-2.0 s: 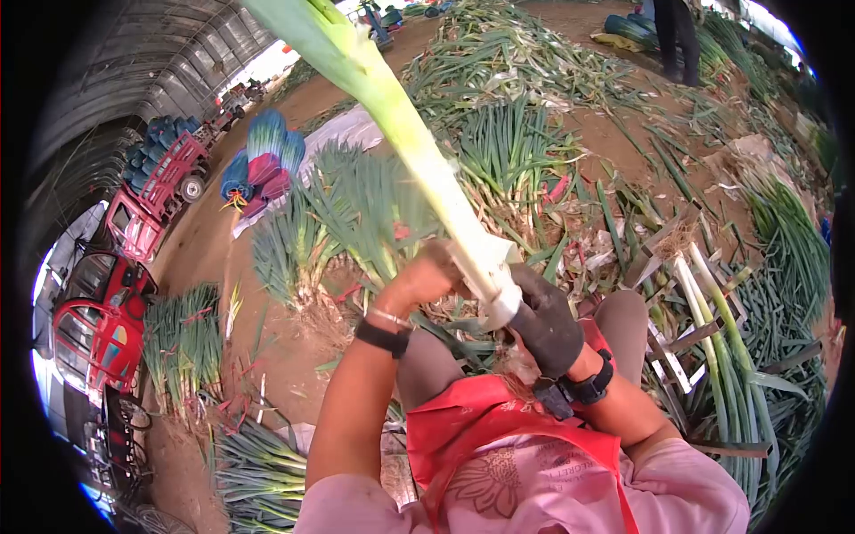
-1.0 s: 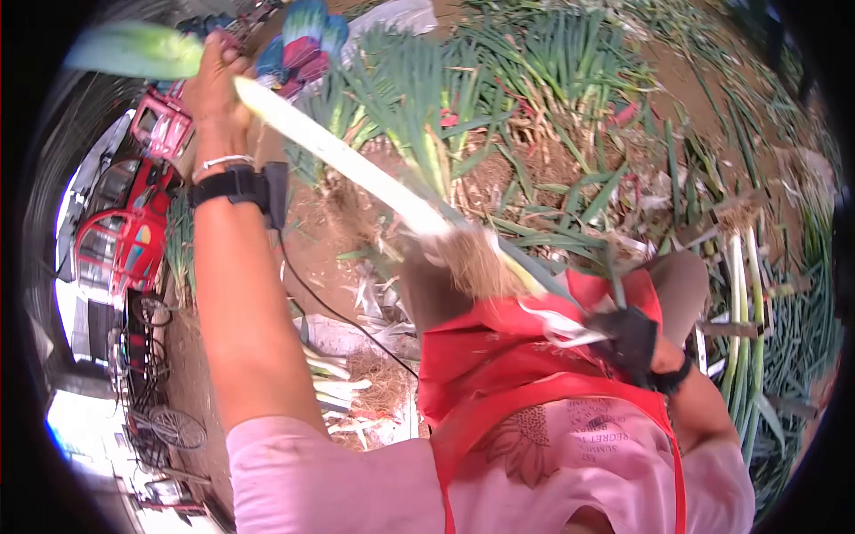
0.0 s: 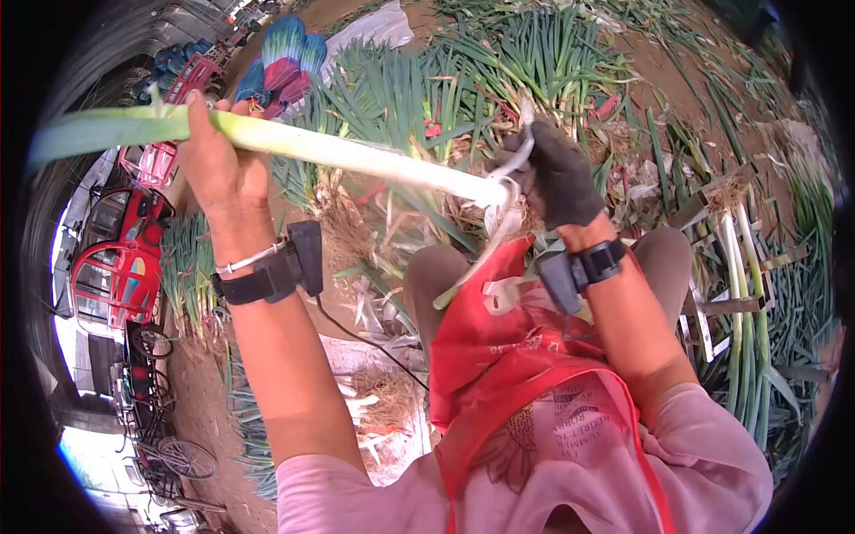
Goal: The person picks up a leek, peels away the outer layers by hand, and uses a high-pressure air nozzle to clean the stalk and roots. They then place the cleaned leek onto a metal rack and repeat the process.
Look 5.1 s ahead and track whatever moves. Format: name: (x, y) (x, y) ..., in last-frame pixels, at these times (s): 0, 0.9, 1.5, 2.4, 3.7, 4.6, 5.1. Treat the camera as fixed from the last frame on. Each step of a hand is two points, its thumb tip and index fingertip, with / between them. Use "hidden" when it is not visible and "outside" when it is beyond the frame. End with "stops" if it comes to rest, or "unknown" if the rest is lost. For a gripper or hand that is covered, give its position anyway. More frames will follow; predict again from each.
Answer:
long leek with white stalk: (314, 147) (289, 166) (316, 253) (286, 260) (292, 222) (310, 219) (307, 228)
left hand: (193, 96)/(214, 102) (162, 121)/(176, 130) (136, 200)/(152, 178) (186, 226)/(191, 226) (176, 157)/(167, 167) (181, 155)/(179, 164) (183, 170)/(182, 176)
right hand: (534, 136)/(523, 139) (542, 232)/(543, 181) (493, 270)/(473, 251) (473, 237)/(469, 223) (388, 258)/(393, 247) (465, 262)/(447, 239) (475, 258)/(464, 229)

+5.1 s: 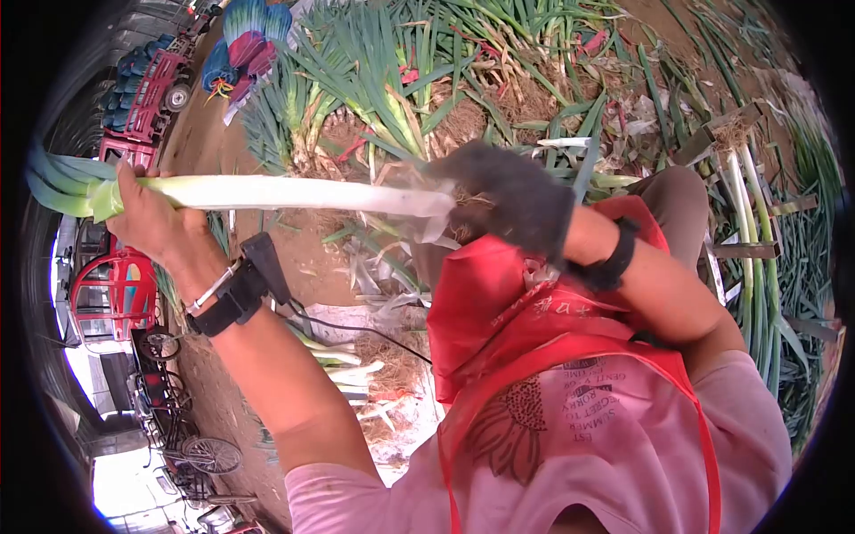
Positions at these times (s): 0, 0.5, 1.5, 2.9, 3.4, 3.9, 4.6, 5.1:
long leek with white stalk: (261, 192) (261, 198) (226, 198) (318, 261) (312, 235) (315, 260) (326, 284) (285, 289)
left hand: (127, 162)/(128, 168) (132, 180)/(138, 190) (108, 244)/(107, 234) (174, 300)/(195, 284) (164, 267)/(175, 260) (154, 303)/(160, 274) (150, 381)/(158, 307) (160, 315)/(173, 274)
right hand: (467, 201)/(450, 168) (540, 150)/(541, 142) (429, 205)/(422, 170) (485, 203)/(491, 191) (485, 185)/(473, 165) (475, 192)/(470, 185) (482, 185)/(480, 173) (498, 202)/(489, 191)

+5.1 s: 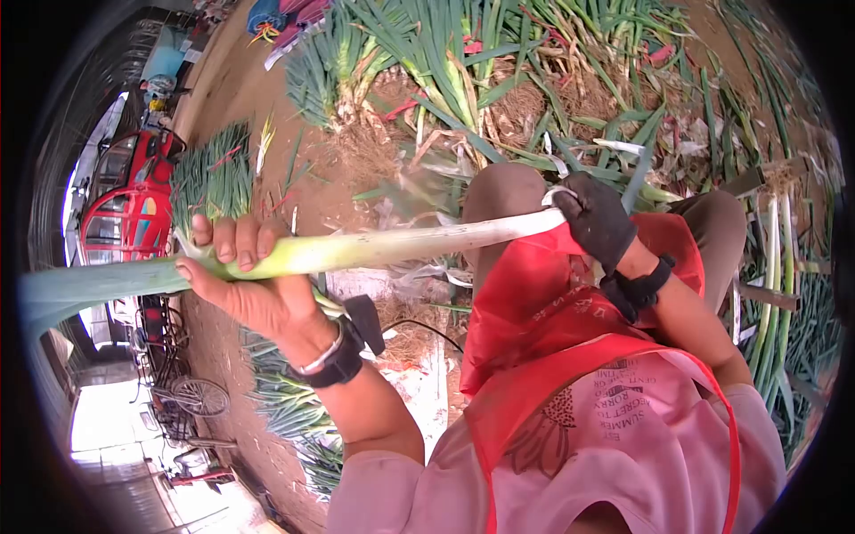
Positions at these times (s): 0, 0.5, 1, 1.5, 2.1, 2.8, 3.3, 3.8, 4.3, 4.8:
long leek with white stalk: (334, 251) (308, 178) (254, 135) (227, 161) (404, 65) (420, 63) (274, 121) (287, 150) (277, 355) (317, 309)
left hand: (179, 267)/(201, 219) (172, 145)/(194, 137) (122, 180)/(128, 168) (115, 269)/(102, 226) outside outside (142, 85)/(152, 88) (169, 144)/(184, 119) (233, 338)/(236, 329) (488, 151)/(489, 127)
right hand: (564, 196)/(556, 183) (367, 213)/(348, 151) (582, 182)/(581, 91) (474, 268)/(468, 221) (421, 214)/(388, 71) (711, 163)/(700, 157) (677, 190)/(683, 126) (483, 299)/(463, 294) (591, 109)/(584, 98) (554, 186)/(546, 173)

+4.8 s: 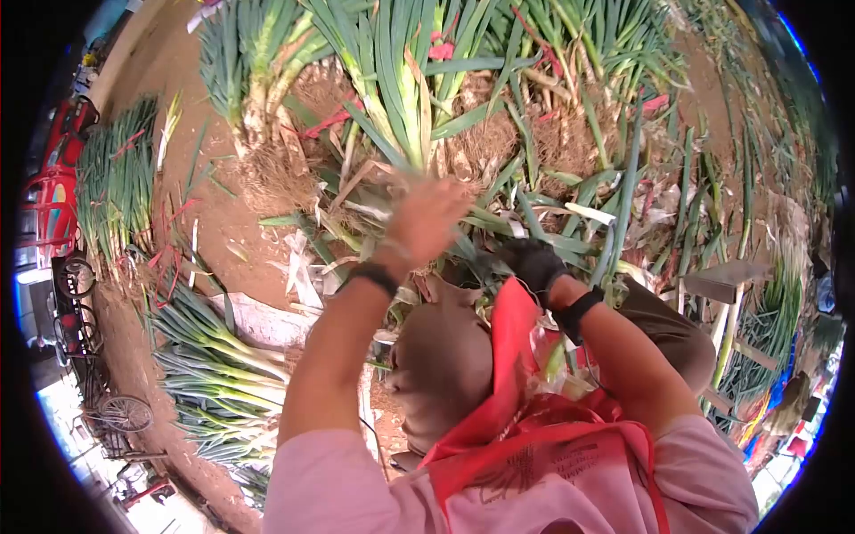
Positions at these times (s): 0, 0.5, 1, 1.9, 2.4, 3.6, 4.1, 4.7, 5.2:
thick leek with broad green leaves: (381, 100) (381, 100) (361, 91) (384, 60) (392, 70) (452, 155) (667, 299) (656, 336) (679, 365)
thin unpeeled leek: (422, 120) (422, 120) (491, 120) (396, 29) (396, 29) hidden hidden hidden hidden
left hand: (448, 229)/(455, 195) (401, 170)/(389, 176) (387, 139)/(379, 136) (394, 139)/(382, 131) (411, 144)/(412, 142) (412, 78)/(461, 68) (768, 315)/(744, 249) (738, 341)/(718, 274) (725, 415)/(740, 337)
right hand: (521, 276)/(511, 254) (533, 211)/(530, 205) (490, 145)/(487, 149) (451, 73)/(456, 71) (436, 119)/(440, 113) (535, 281)/(532, 207) (711, 416)/(746, 323) (657, 460)/(665, 431) (702, 463)/(722, 391)

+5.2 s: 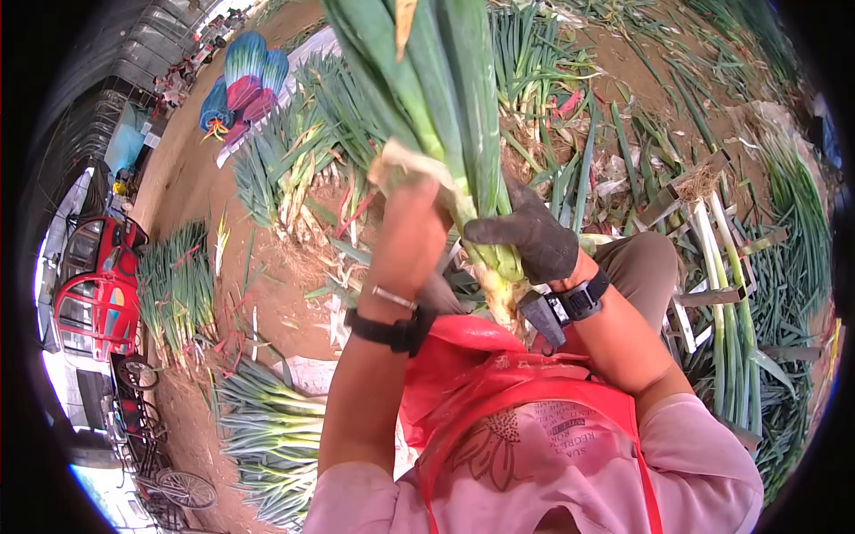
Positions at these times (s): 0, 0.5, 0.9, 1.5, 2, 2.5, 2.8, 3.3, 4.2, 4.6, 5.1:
thick leek with broad green leaves: (465, 200) (443, 212) (433, 224) (427, 231) (451, 236) (437, 229) (417, 233) (418, 230) (331, 204) (292, 241) (284, 213)
left hand: (419, 174)/(432, 151) (442, 200)/(438, 170) (445, 217)/(436, 189) (420, 247)/(414, 213) (448, 219)/(445, 192) (437, 194)/(424, 145) (419, 191)/(397, 156) (423, 188)/(405, 161) (274, 150)/(275, 151) (205, 205)/(210, 209) (232, 161)/(232, 149)
right hand: (470, 220)/(464, 181) (453, 253)/(439, 206) (439, 259)/(438, 224) (448, 266)/(448, 243) (455, 240)/(461, 203) (452, 255)/(438, 196) (441, 263)/(434, 237) (440, 255)/(433, 222) (550, 302)/(537, 291) (661, 328)/(646, 316) (455, 219)/(448, 164)

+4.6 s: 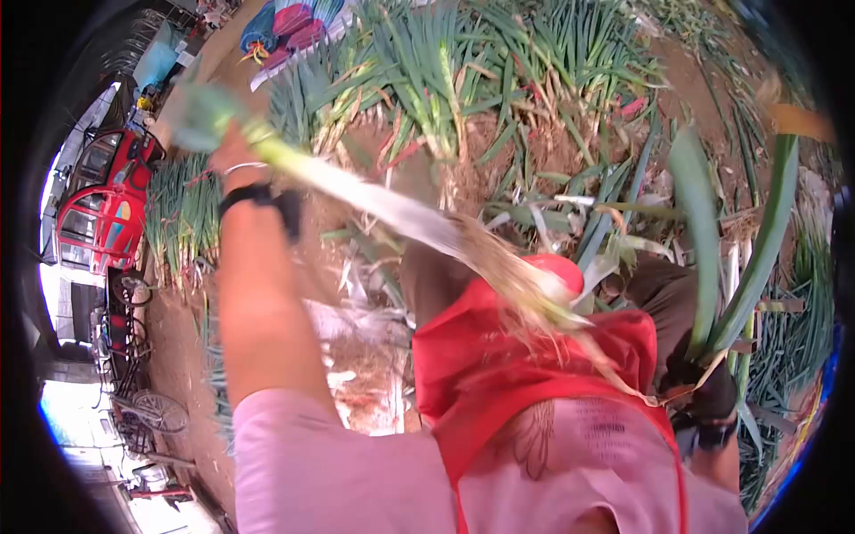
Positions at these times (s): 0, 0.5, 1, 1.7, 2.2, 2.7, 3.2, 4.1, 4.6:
thick leek with broad green leaves: (327, 178) (347, 146) (431, 196) (470, 228) (456, 232) (435, 230) (446, 247) (390, 155) (273, 152)
left hand: (237, 123)/(241, 129) (295, 71)/(296, 57) (413, 123)/(402, 94) (445, 158)/(449, 125) (445, 155)/(444, 130) (422, 152)/(416, 147) (449, 202)/(431, 144) (271, 56)/(281, 60) (171, 98)/(180, 100)
right hand: (693, 361)/(683, 346) (553, 202)/(556, 140) (479, 345)/(483, 328) (508, 339)/(514, 330) (488, 293)/(483, 277) (554, 298)/(551, 273) (509, 279)/(502, 274) (565, 282)/(576, 248) (603, 310)/(601, 263)

